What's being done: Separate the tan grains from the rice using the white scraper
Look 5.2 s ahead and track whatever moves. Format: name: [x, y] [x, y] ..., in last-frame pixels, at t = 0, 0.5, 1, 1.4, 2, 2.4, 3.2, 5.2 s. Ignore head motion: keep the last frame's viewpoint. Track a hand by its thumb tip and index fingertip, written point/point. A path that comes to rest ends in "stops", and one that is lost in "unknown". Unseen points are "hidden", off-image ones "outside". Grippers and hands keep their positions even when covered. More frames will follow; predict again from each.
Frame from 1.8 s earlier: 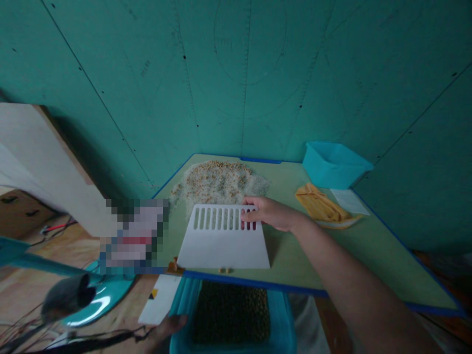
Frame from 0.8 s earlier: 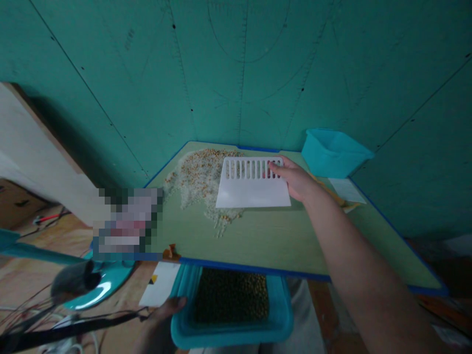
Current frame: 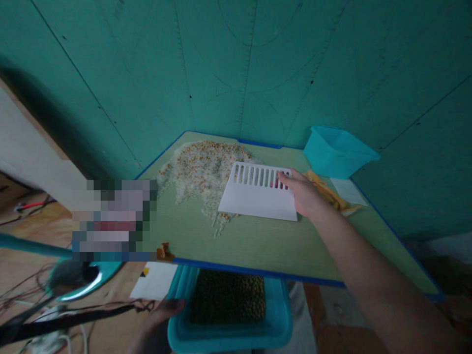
white slotted scraper: [260, 192] [255, 196] [253, 201] [255, 198] [250, 206] [247, 209] [243, 216] hidden
small cluster of tan grains: [228, 215] [223, 221] [222, 224] [221, 227] [220, 238] [221, 244] [224, 251] hidden
right hand: [276, 173]/[280, 173] [272, 177]/[274, 176] [270, 181]/[271, 179] [272, 179]/[274, 179] [266, 184]/[267, 183] [264, 186]/[265, 185] [258, 196]/[261, 192] unknown

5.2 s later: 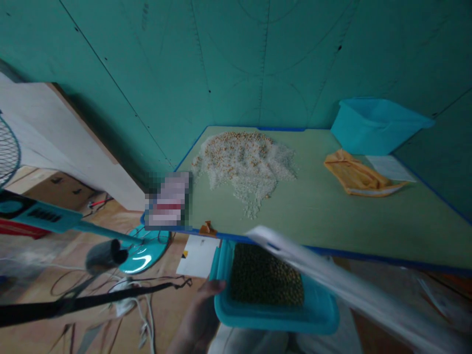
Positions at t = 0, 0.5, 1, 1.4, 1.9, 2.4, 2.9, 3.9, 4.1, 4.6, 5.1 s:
white slotted scraper: hidden hidden [308, 162] [309, 169] [306, 172] [305, 172] [305, 171] [304, 167] [304, 168] [302, 174] [300, 180]
teal tub holding grains: hidden [269, 283] [265, 275] [272, 275] [270, 276] [270, 275] [269, 276] [268, 276] [268, 276] [269, 276] [277, 278]

